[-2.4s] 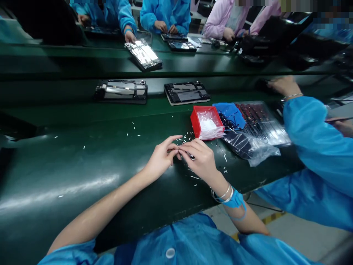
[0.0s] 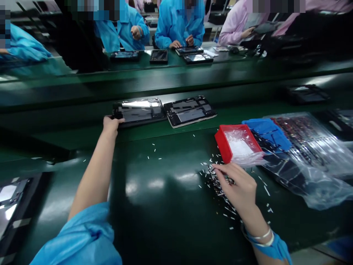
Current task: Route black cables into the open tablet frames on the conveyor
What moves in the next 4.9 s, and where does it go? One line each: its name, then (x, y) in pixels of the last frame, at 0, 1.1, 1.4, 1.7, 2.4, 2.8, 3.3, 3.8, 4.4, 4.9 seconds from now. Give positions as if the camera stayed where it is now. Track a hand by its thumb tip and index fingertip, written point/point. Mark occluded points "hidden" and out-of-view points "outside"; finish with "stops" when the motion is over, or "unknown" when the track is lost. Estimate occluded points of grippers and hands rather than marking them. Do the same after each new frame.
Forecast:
open tablet frame: (139, 112) (185, 204) (185, 204) (185, 204) (185, 204) (185, 204) (185, 204) (175, 199) (119, 138) hidden
thin black cable: (212, 169) (165, 213) (165, 206) (166, 203) (167, 197) (167, 194) (166, 189) (158, 197) hidden hidden
left hand: (124, 110)/(123, 110) outside (151, 234)/(156, 214) (149, 231)/(160, 215) (167, 230)/(168, 207) (167, 231)/(170, 207) (169, 220)/(171, 200) (203, 253)/(211, 230) (131, 146)/(129, 136) unknown
right hand: (217, 169)/(210, 169) (164, 206)/(165, 201) (166, 197)/(165, 195) (165, 192)/(166, 192) (166, 188)/(168, 188) (166, 186)/(168, 187) (171, 183)/(169, 179) (201, 205)/(196, 192) (239, 220)/(239, 226) (273, 230)/(266, 230)

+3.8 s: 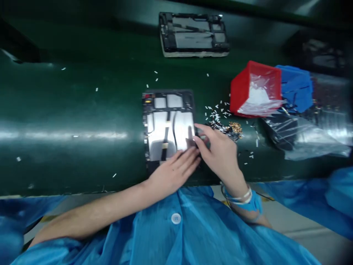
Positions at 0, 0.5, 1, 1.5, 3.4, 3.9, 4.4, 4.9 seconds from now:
open tablet frame: (169, 132) (105, 37) hidden hidden hidden hidden hidden hidden
open tablet frame: (194, 34) (194, 34) (194, 34) (194, 34) hidden (180, 118) stops
thin black cable: hidden hidden hidden (243, 159) (286, 139) (225, 129) (227, 126) (242, 103)
left hand: (187, 169)/(198, 157) (123, 61)/(121, 49) unknown
right hand: (197, 136)/(194, 126) (224, 155)/(222, 160) (251, 164)/(245, 164) (249, 158)/(243, 159) (288, 142)/(284, 142) (232, 133)/(224, 138) (234, 130)/(230, 126) (252, 99)/(243, 98)

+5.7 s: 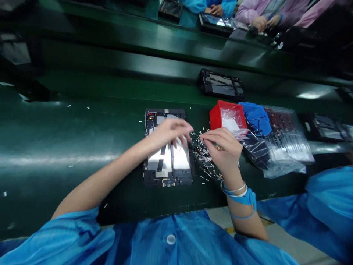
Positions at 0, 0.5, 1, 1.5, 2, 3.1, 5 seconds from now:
thin black cable: (200, 138) (156, 149) (151, 151) (153, 151) (153, 147) (154, 143) hidden
left hand: (188, 130)/(190, 128) (152, 124)/(155, 114) (140, 170)/(146, 161) (138, 168)/(146, 160) (148, 172)/(153, 157) (150, 171)/(156, 157) unknown
right hand: (202, 138)/(196, 141) (153, 155)/(154, 148) (152, 153)/(150, 150) (152, 148)/(154, 149) (153, 143)/(157, 145) (155, 139)/(155, 140) (226, 166)/(223, 169)

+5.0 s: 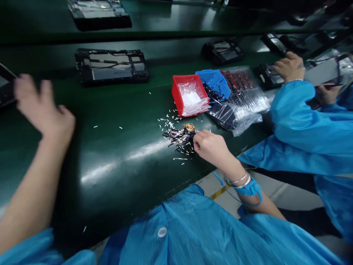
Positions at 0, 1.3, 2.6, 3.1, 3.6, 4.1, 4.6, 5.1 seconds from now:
open tablet frame: (112, 66) (112, 66) (63, 69) (79, 89) (133, 150) stops
thin black cable: hidden (196, 91) (187, 109) (169, 128) (123, 158) (107, 157) (109, 156) (111, 154)
right hand: (198, 140)/(197, 144) (196, 99)/(188, 100) (187, 112)/(182, 110) (167, 129)/(171, 130) (115, 158)/(120, 145) (103, 152)/(103, 147) (105, 149)/(104, 149) (110, 147)/(110, 147)

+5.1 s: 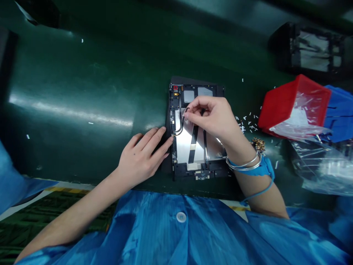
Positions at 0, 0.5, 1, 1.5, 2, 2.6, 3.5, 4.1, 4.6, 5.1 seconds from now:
open tablet frame: (198, 132) (198, 132) (198, 132) (198, 132) (198, 132) (203, 131) (165, 39) hidden hidden hidden
small bunch of black cables: (242, 170) (242, 170) (242, 170) (242, 170) (242, 170) (242, 170) (242, 170) (248, 172) (250, 168) (272, 179)
left hand: (165, 151)/(172, 138) (165, 149)/(172, 139) (172, 151)/(179, 134) (175, 152)/(181, 135) (176, 153)/(183, 136) (204, 171)/(214, 148) unknown
right hand: (184, 115)/(186, 116) (184, 115)/(188, 116) (181, 113)/(186, 115) (181, 113)/(184, 115) (184, 113)/(184, 115) (322, 123)/(315, 119) (264, 177)/(256, 175) (259, 182)/(252, 185) (287, 221)/(281, 224) (319, 203)/(292, 195)

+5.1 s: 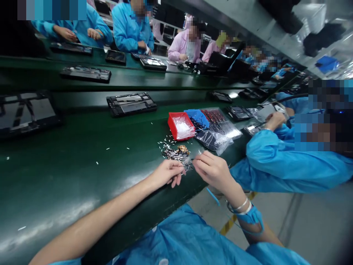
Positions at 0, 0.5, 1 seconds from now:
small bunch of black cables: (187, 165) (181, 161) (172, 156)
left hand: (187, 162)/(185, 174) (177, 157)/(177, 164) (166, 151)/(168, 151)
right hand: (196, 162)/(192, 166) (186, 158)/(182, 158) (179, 160)/(178, 162)

